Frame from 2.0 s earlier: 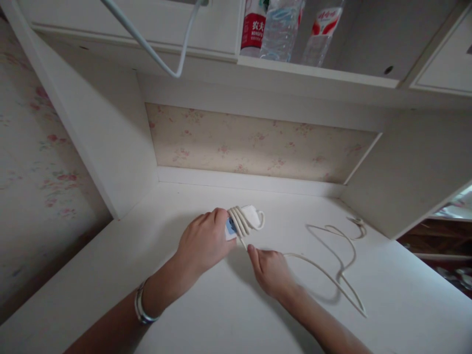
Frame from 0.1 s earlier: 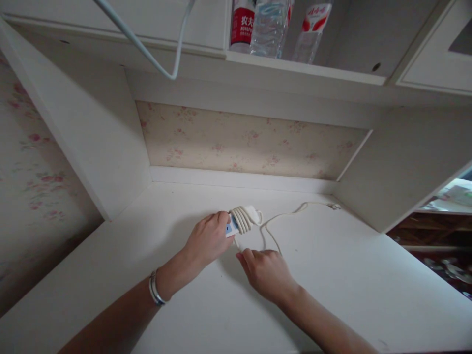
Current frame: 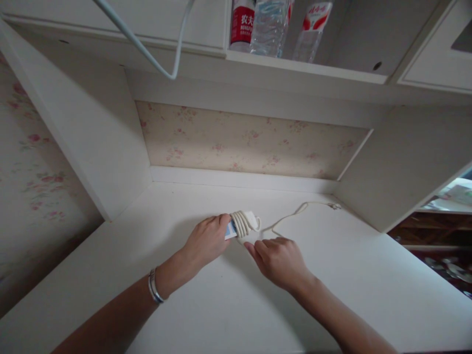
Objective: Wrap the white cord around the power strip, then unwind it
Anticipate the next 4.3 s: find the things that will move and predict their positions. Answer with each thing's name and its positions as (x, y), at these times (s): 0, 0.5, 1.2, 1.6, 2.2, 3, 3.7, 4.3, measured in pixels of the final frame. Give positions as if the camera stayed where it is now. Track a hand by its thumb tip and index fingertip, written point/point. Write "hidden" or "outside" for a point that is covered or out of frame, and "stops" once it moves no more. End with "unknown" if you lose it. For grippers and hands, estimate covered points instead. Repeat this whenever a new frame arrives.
white power strip with cord: (233, 227) (257, 266) (238, 223) (258, 264) (249, 244) (233, 244) (231, 234) (231, 241)
left hand: (226, 234)/(229, 225) (247, 277)/(251, 266) (234, 234)/(238, 222) (254, 281)/(255, 267) (241, 255)/(244, 243) (223, 257)/(229, 233) (228, 247)/(224, 229) (224, 254)/(227, 235)
right hand: (248, 248)/(260, 257) (250, 214)/(259, 231) (250, 252)/(258, 262) (249, 217)/(258, 231) unknown

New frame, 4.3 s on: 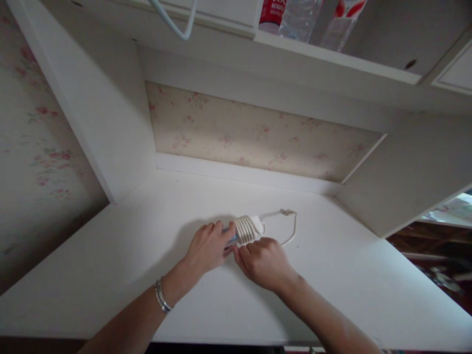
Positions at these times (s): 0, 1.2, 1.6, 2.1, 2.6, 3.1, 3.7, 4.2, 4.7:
white power strip with cord: (238, 233) (243, 235) (240, 231) (248, 257) (237, 228) (229, 222) (232, 228) (236, 236) (240, 238)
left hand: (230, 245)/(234, 227) (230, 248)/(234, 228) (227, 243)/(233, 230) (234, 266)/(238, 253) (227, 240)/(228, 217) (228, 233)/(222, 212) (228, 243)/(229, 221) (238, 252)/(234, 227) (240, 251)/(241, 237)

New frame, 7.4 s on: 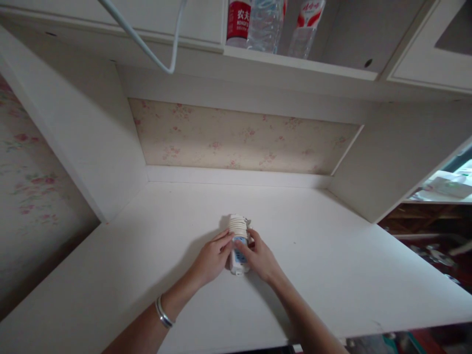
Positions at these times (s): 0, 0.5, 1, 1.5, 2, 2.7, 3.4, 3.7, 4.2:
white power strip with cord: (238, 242) (234, 236) (234, 240) (234, 239) (229, 240) (237, 244) (274, 233) (296, 211) (301, 211)
left hand: (232, 243)/(236, 234) (229, 239)/(233, 233) (232, 243)/(236, 249) (237, 244)/(239, 234) (236, 247)/(232, 235) (243, 251)/(239, 237) (272, 262)/(269, 240) (240, 253)/(240, 244) (227, 254)/(230, 255)
right hand: (240, 240)/(246, 230) (228, 248)/(244, 224) (232, 248)/(236, 229) (235, 249)/(243, 224) (245, 236)/(248, 225) (248, 230)/(250, 223) (268, 228)/(272, 219) (288, 209)/(293, 204) (293, 200)/(297, 203)

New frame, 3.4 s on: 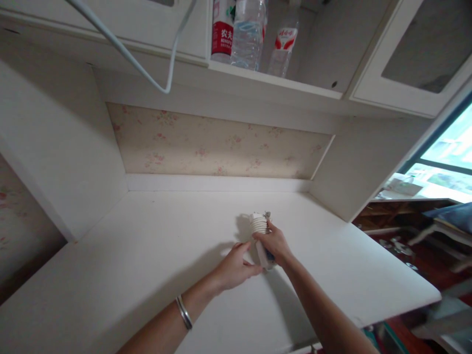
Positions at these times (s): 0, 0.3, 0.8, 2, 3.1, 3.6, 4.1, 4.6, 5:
white power strip with cord: (263, 239) (282, 215) (287, 215) (282, 216) stops
left hand: (261, 269)/(257, 246) (229, 264)/(230, 253) (216, 265)/(219, 266) (211, 244)/(209, 269) (210, 244)/(207, 272) (210, 244)/(207, 272) (210, 244)/(208, 271) (210, 244)/(211, 270) (209, 244)/(208, 272)
right hand: (256, 235)/(260, 225) (275, 213)/(279, 209) (279, 205)/(283, 207) (203, 246)/(200, 276) stops

